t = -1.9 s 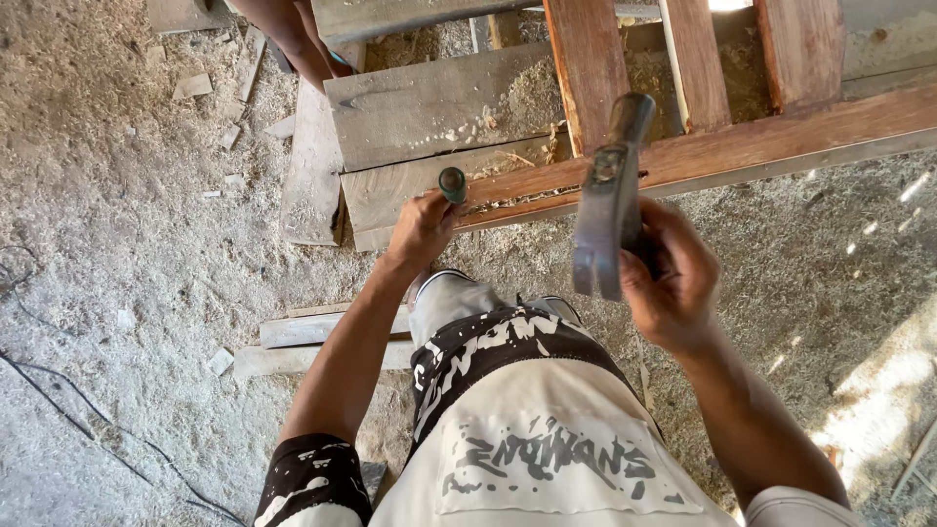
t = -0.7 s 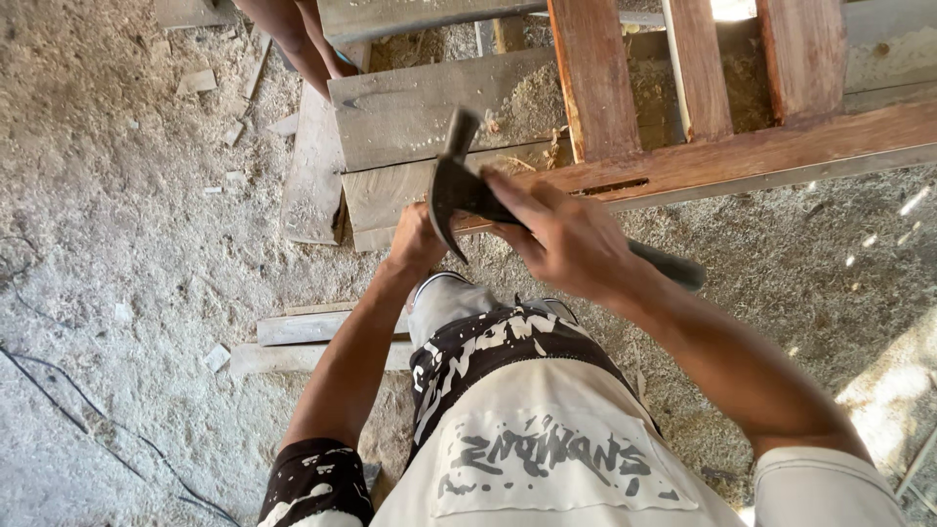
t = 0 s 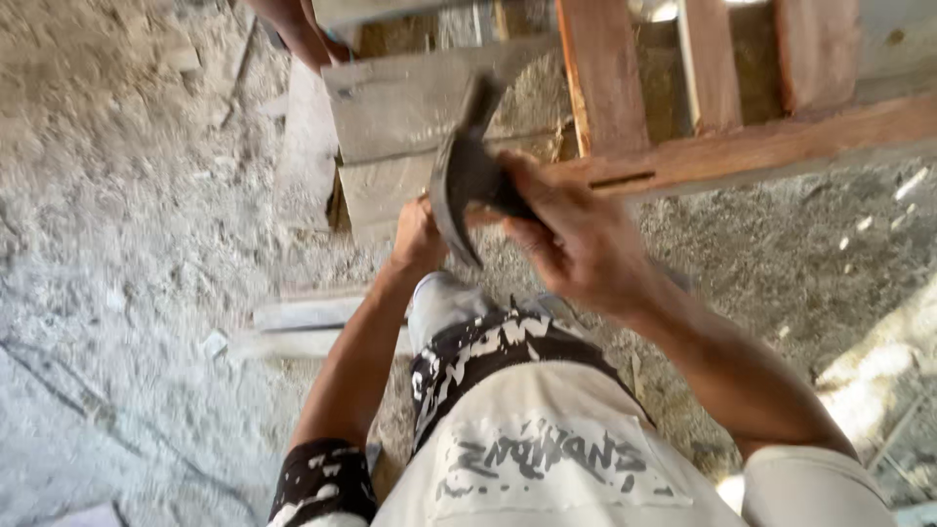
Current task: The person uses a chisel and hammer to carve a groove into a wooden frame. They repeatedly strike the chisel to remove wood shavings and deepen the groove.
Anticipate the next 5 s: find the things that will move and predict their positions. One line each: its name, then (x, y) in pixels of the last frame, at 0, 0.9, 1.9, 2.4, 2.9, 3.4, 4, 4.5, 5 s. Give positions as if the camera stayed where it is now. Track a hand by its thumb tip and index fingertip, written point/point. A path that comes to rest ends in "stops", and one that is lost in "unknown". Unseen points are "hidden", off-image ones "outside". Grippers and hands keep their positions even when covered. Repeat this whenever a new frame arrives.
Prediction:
claw hammer with dark handle: (495, 186) (645, 231) (612, 207) (529, 201) (617, 195) (663, 237) (641, 231) (514, 228) (522, 230)
green-handled chisel: hidden (441, 192) (458, 198) (454, 207) (449, 216) (460, 188) (460, 197) (471, 197) (483, 196)
left hand: (463, 222)/(477, 214) (465, 212)/(468, 203) (465, 218)/(472, 208) (465, 235)/(463, 223) (472, 216)/(470, 212) (480, 211)/(481, 206) (477, 218)/(475, 216) (467, 238)/(469, 230) (476, 215)/(488, 201)
right hand: (514, 224)/(505, 169) (641, 251)/(644, 212) (613, 249)/(623, 201) (533, 254)/(551, 188) (614, 215)/(611, 167) (654, 259)/(667, 217) (639, 258)/(649, 216) (517, 259)/(519, 204) (530, 246)/(528, 193)

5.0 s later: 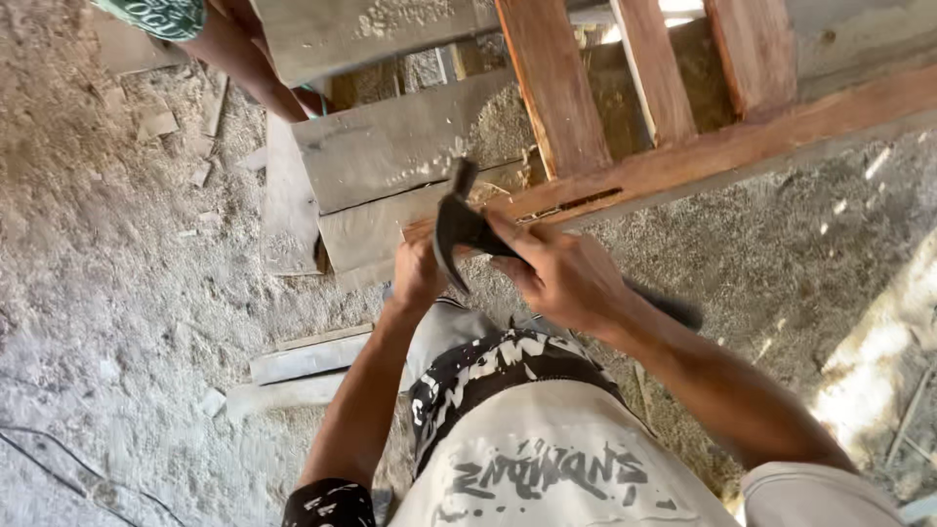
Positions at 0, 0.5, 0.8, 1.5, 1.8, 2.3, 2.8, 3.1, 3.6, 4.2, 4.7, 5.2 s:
claw hammer with dark handle: (485, 237) (602, 217) (611, 209) (646, 237) (640, 242) (631, 241) (621, 233) (598, 201) (504, 201) (610, 191) (668, 242) (640, 234)
green-handled chisel: (450, 206) (462, 204) (490, 193) (419, 197) (438, 187) (437, 188) (446, 196) (449, 194) (439, 201) (427, 211) (413, 194) (437, 198)
left hand: (446, 225)/(455, 210) (475, 218)/(478, 204) (481, 203)/(490, 194) (453, 204)/(454, 199) (466, 207)/(463, 199) (460, 208)/(461, 201) (464, 210)/(465, 206) (458, 211)/(464, 205) (460, 219)/(459, 212) (459, 211)/(457, 207) (459, 204)/(464, 198) (466, 214)/(465, 208)
right hand: (495, 251)/(486, 199) (597, 226)/(592, 185) (608, 220)/(600, 192) (643, 250)/(648, 209) (635, 252)/(642, 211) (626, 252)/(630, 213) (617, 250)/(617, 210) (604, 241)/(611, 190) (511, 241)/(513, 183) (611, 218)/(611, 175) (667, 258)/(680, 219) (639, 250)/(651, 211)

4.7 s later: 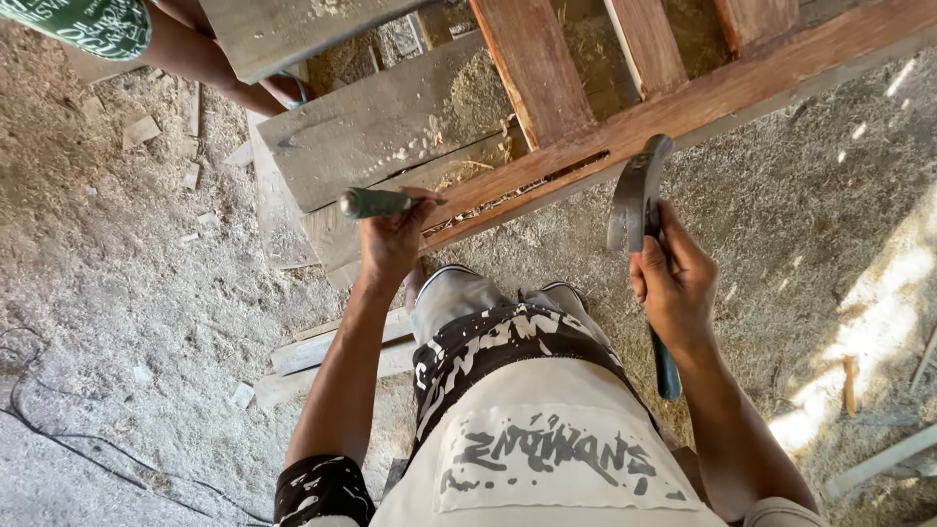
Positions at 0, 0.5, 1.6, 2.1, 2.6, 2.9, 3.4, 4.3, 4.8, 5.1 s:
claw hammer with dark handle: (644, 222) (614, 217) (461, 217) (472, 219) (615, 228) (613, 263) (591, 265) (587, 292) stops
green-handled chisel: (381, 203) (408, 204) hidden hidden (453, 210) (461, 220) (523, 199) (422, 202) (429, 199) (432, 204)
left hand: (430, 207)/(434, 201) (440, 215)/(438, 209) (439, 228)/(441, 221) (436, 203)/(445, 182) (460, 226)/(455, 206) (467, 237)/(460, 216) (490, 218)/(488, 212) (451, 216)/(450, 209) stops
right hand: (644, 240)/(655, 197) (614, 235)/(623, 191) (479, 250)/(464, 198) (485, 231)/(475, 179) (615, 249)/(620, 223) (604, 269)/(609, 241) (585, 261)/(592, 234) (590, 320)/(600, 286) stops

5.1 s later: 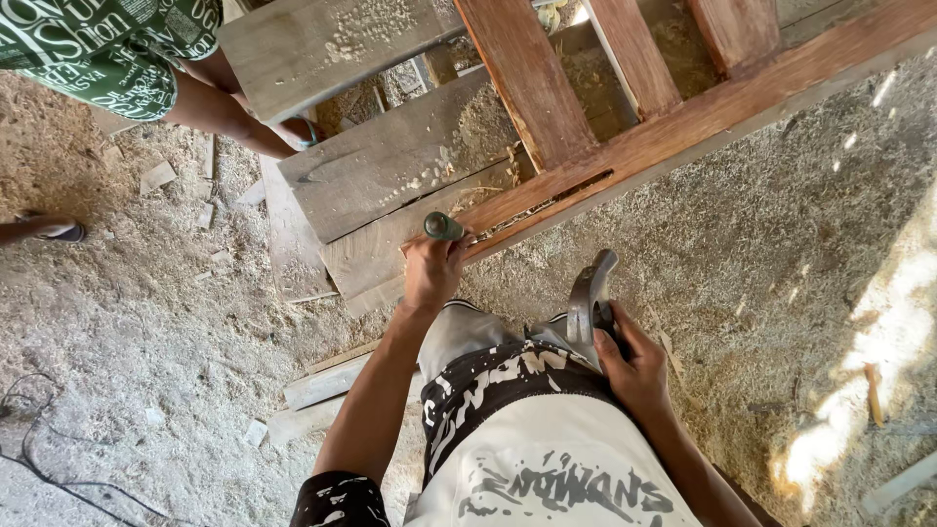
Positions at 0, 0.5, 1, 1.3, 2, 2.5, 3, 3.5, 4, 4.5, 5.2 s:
claw hammer with dark handle: (597, 315) (507, 255) (489, 242) (592, 203) (657, 262) (637, 261) (504, 268) (489, 237) (660, 235) (659, 253) (651, 261)
green-handled chisel: (445, 228) (436, 237) (451, 226) (459, 220) (437, 225) (443, 233) (451, 231) (459, 228) (466, 226) (419, 210) (445, 214)
right hand: (599, 339)/(609, 306) (527, 286)/(527, 235) (504, 280)/(488, 225) (593, 243)/(593, 191) (659, 284)/(665, 234) (642, 282)/(653, 236) (527, 293)/(520, 233) (509, 273)/(489, 219) (658, 248)/(663, 207) (659, 270)/(669, 234) (651, 278)/(660, 240)

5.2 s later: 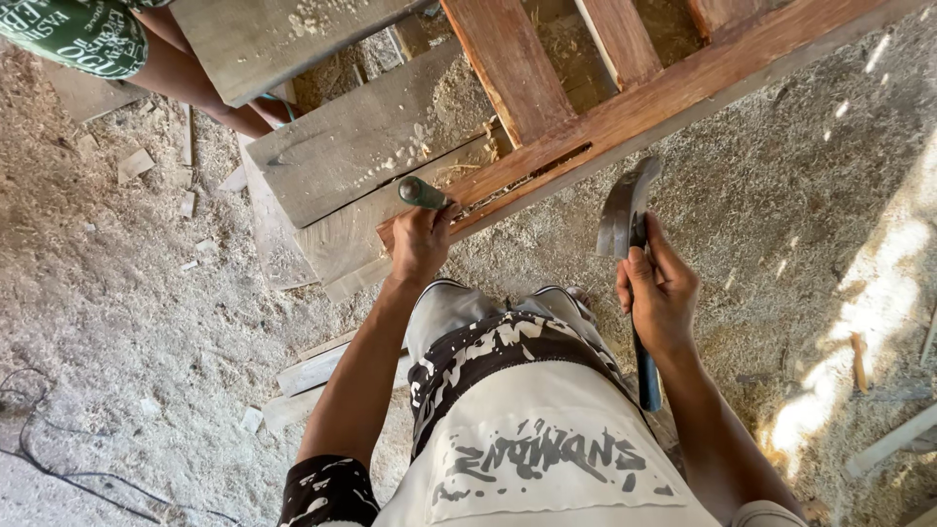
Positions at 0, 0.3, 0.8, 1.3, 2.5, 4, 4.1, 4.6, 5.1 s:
claw hammer with dark handle: (635, 234) (632, 230) (520, 219) (477, 208) (613, 296) (598, 309) stops
green-handled chisel: (425, 195) (426, 196) (441, 211) hidden (480, 215) (414, 195) (418, 197) (422, 200) (425, 195)
left hand: (453, 208)/(455, 204) (454, 209)/(455, 204) (451, 214)/(458, 206) (456, 222)/(455, 219) (478, 225)/(483, 208) (453, 204)/(456, 202) stops
right hand: (635, 252)/(644, 212) (631, 251)/(640, 210) (529, 248)/(531, 194) (493, 246)/(478, 187) (609, 311)/(620, 288) (597, 324)/(610, 301) stops

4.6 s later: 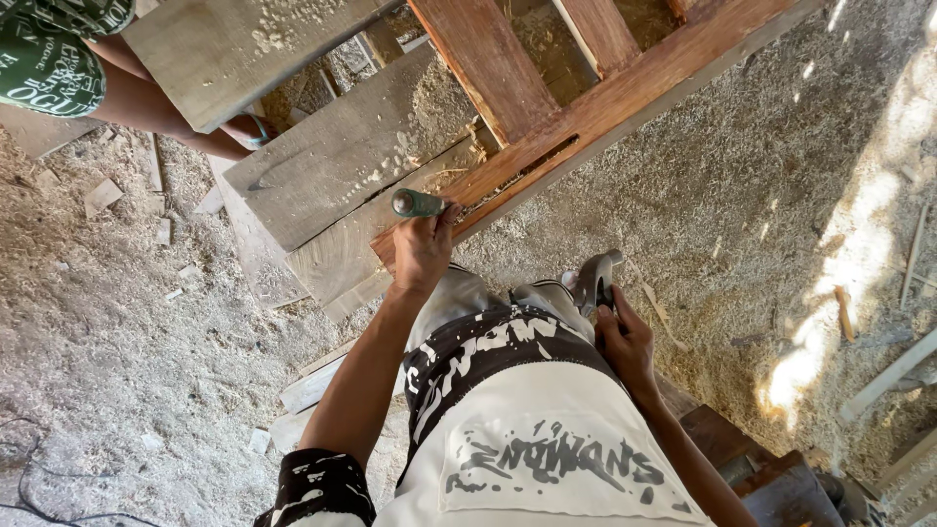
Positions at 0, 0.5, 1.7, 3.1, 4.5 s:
claw hammer with dark handle: (602, 294) (601, 292) (538, 215) (607, 218) (645, 257)
green-handled chisel: (419, 205) (421, 199) (444, 213) (455, 207) (464, 224)
left hand: (454, 207)/(452, 205) (455, 206)/(454, 204) (458, 219)/(457, 212) (459, 219)/(460, 204) (486, 214)/(482, 208)
right hand: (603, 310)/(614, 283) (602, 306)/(612, 281) (557, 265)/(568, 211) (605, 246)/(615, 206) (643, 282)/(648, 259)

